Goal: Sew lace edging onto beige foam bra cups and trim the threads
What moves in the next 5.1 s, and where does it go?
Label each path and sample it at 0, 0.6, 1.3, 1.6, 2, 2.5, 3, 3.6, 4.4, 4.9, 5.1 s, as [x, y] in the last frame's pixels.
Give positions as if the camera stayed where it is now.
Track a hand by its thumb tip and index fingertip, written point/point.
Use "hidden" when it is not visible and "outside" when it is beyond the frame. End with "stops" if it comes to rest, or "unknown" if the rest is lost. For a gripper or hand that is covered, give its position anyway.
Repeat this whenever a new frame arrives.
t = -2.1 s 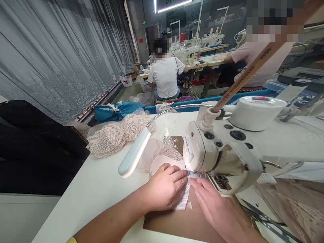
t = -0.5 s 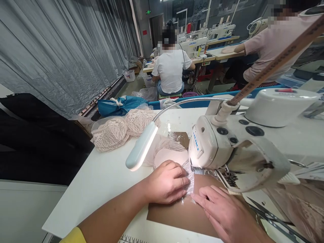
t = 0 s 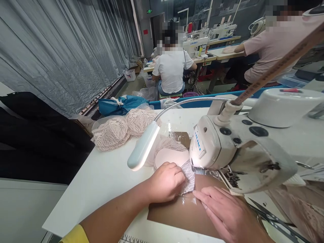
beige foam bra cup with lace: [173, 164] [172, 164] [173, 165] [173, 165] [173, 164] [174, 162] [172, 157] [171, 153] [181, 185] [179, 179] [179, 180]
left hand: [185, 183]/[179, 185] [186, 182]/[183, 185] [188, 197]/[192, 193] [188, 199]/[192, 196] [189, 194]/[193, 188] [189, 184]/[193, 176] [188, 180]/[193, 176] [185, 176]/[188, 170] [193, 224]/[190, 197] [187, 198]/[184, 202] [191, 207]/[186, 202]
right hand: [212, 202]/[194, 193] [207, 199]/[192, 197] [211, 208]/[194, 205] [212, 203]/[194, 197] [212, 203]/[194, 197] [213, 200]/[195, 192] [212, 188]/[194, 175] [208, 187]/[194, 175] [212, 192]/[197, 181] [208, 190]/[193, 182] [202, 191]/[199, 199]

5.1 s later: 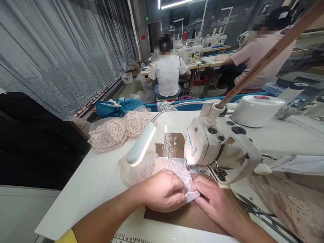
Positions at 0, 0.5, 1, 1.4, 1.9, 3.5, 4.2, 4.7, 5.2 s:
beige foam bra cup with lace: [175, 178] [174, 177] [176, 182] [176, 179] [174, 175] [165, 156] [180, 210] [179, 223] [177, 227]
small dark metal thread snips: [250, 203] [250, 203] [250, 203] [250, 203] [250, 203] hidden hidden [199, 188] [199, 193]
left hand: [185, 203]/[181, 198] [187, 195]/[182, 198] [188, 197]/[190, 183] [187, 191]/[190, 184] [182, 185]/[188, 176] [170, 165]/[174, 163] [178, 191]/[176, 162] [185, 196]/[185, 189] [188, 201]/[190, 196]
right hand: [196, 188]/[193, 196] [195, 190]/[193, 198] [202, 198]/[193, 200] [202, 195]/[194, 198] [203, 191]/[191, 190] unknown

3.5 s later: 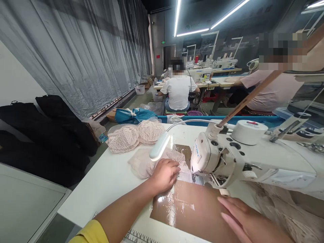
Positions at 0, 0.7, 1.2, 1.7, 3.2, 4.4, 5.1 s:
beige foam bra cup with lace: [173, 164] [184, 214] [183, 223] [181, 223] [182, 226] [186, 229] [185, 213]
beige foam bra cup with lace: [142, 163] [142, 163] [142, 163] [142, 163] [142, 163] [142, 163] [151, 173]
small dark metal thread snips: hidden hidden [203, 199] [203, 202] [201, 206] [203, 207] [186, 231]
left hand: [177, 173]/[181, 172] [183, 196]/[182, 171] [190, 199]/[190, 196] [192, 203]/[194, 202] [190, 207]/[187, 207] [174, 199]/[178, 188] [162, 170]/[161, 158]

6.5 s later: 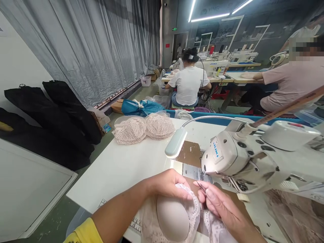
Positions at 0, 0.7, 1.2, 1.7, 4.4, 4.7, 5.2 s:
small dark metal thread snips: [204, 190] [199, 196] [206, 209] [202, 196] hidden [197, 197] [194, 193]
left hand: [193, 201]/[191, 197] [196, 203]/[188, 203] [171, 200]/[166, 191] [188, 201]/[187, 193] [178, 200]/[170, 196] [186, 204]/[180, 196] [189, 199]/[186, 199]
right hand: [204, 190]/[193, 185] [195, 195]/[192, 199] [192, 202]/[201, 213] [190, 192]/[194, 201] unknown

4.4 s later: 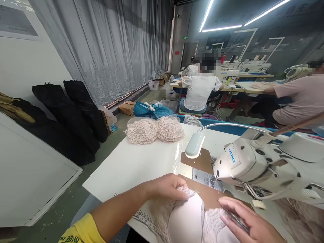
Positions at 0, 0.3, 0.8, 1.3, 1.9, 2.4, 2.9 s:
left hand: [190, 200]/[182, 197] [199, 205]/[192, 197] [203, 200]/[198, 202] [201, 203]/[191, 205] [201, 205]/[191, 207] [201, 205]/[198, 204] [200, 202]/[197, 202]

